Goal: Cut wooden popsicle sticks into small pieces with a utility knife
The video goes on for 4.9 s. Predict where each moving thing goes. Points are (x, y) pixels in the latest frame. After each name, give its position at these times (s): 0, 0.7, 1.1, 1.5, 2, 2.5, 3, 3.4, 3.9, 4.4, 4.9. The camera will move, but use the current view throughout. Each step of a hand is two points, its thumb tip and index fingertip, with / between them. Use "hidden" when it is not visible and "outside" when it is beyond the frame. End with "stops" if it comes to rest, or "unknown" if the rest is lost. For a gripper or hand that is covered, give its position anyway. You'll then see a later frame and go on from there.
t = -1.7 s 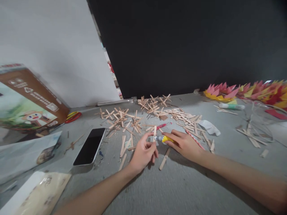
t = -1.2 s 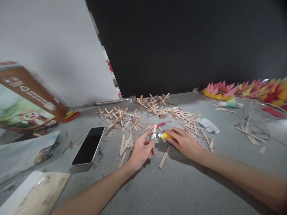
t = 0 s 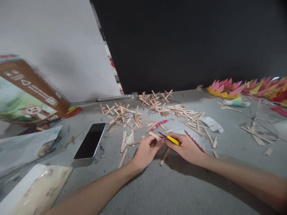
yellow and black utility knife: (171, 139) (165, 137) (165, 136) (166, 136) (167, 134) (172, 134) (171, 136) (171, 138) (172, 137) (170, 140) (169, 139)
wooden popsicle stick: (155, 136) (148, 128) (149, 128) (150, 127) (148, 125) (149, 131) (152, 131) (149, 132) (150, 133) stops
left hand: (165, 139)/(163, 142) (157, 131)/(153, 126) (157, 133)/(155, 126) (156, 133)/(156, 128) (153, 130)/(151, 129) (155, 132)/(156, 134) (153, 131)/(156, 132) (153, 131)/(151, 134) (152, 131)/(152, 135) (151, 132)/(152, 135) (150, 132)/(152, 135)
right hand: (164, 141)/(166, 145) (169, 141)/(160, 133) (169, 142)/(160, 133) (169, 140)/(160, 133) (171, 139)/(163, 131) (171, 136)/(164, 130) (170, 138)/(163, 133) (170, 139)/(162, 135) (169, 138)/(163, 136) (169, 141)/(162, 139) (168, 140)/(163, 142)

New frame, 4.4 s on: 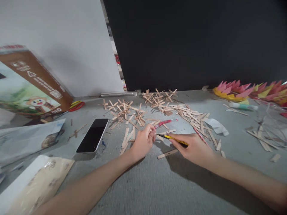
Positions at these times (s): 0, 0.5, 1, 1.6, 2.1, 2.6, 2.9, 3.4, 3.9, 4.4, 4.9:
yellow and black utility knife: (173, 139) (173, 138) (184, 147) (196, 202) (198, 211) outside outside outside (200, 209) (193, 205) (194, 212)
wooden popsicle stick: (153, 132) (154, 132) (162, 136) (161, 195) (163, 199) (163, 202) (162, 205) outside hidden hidden hidden
left hand: (154, 130)/(155, 133) (153, 130)/(155, 134) (162, 134)/(164, 138) (173, 194)/(165, 196) (173, 197)/(164, 199) (177, 203)/(164, 200) (176, 206)/(163, 197) outside outside outside outside
right hand: (172, 141)/(165, 138) (171, 139)/(166, 141) (187, 149)/(197, 165) (199, 214)/(183, 195) outside/(183, 205) outside/(183, 203) outside/(191, 206) outside outside/(193, 209) (192, 214)/(193, 213) outside

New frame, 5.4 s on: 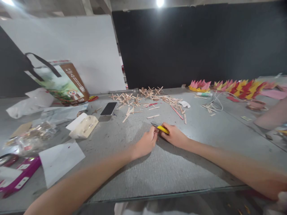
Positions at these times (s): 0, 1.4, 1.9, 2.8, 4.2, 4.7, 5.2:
yellow and black utility knife: (162, 128) (165, 128) (164, 128) (166, 127) (168, 126) (166, 128) (164, 129)
left hand: (156, 132)/(159, 134) (155, 132)/(158, 131) (157, 129)/(157, 131) (161, 133)/(157, 140) (161, 133)/(160, 141) (159, 130)/(161, 139) (158, 130)/(158, 140)

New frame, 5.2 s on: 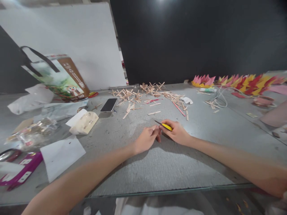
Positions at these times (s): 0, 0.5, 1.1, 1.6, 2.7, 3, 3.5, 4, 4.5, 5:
yellow and black utility knife: (165, 126) (167, 124) (172, 116) (171, 117) (165, 122) (162, 124) stops
wooden popsicle stick: (158, 127) (157, 124) (158, 118) (159, 122) (155, 116) stops
left hand: (159, 127)/(159, 137) (156, 123)/(158, 131) (155, 119)/(159, 126) (156, 121)/(159, 133) (155, 124)/(157, 129) (151, 123)/(153, 128) stops
right hand: (160, 127)/(161, 129) (161, 125)/(162, 127) (166, 117)/(164, 118) (164, 119)/(167, 123) (165, 124)/(160, 121) (163, 127)/(156, 121) stops

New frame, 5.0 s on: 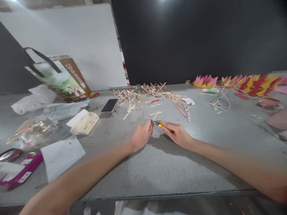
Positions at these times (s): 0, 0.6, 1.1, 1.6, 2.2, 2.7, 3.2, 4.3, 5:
wooden popsicle stick: (155, 117) (156, 117) (154, 116) (151, 114) (153, 115) (153, 115) (153, 116) (153, 120) (154, 123)

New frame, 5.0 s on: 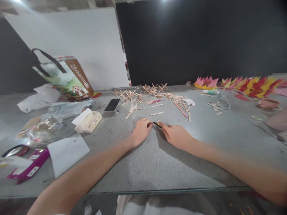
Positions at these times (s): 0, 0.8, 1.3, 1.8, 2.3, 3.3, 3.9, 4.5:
right hand: (164, 130)/(159, 124) (166, 127)/(159, 121) (166, 128)/(159, 117) (167, 127)/(159, 118) (165, 129)/(157, 121) stops

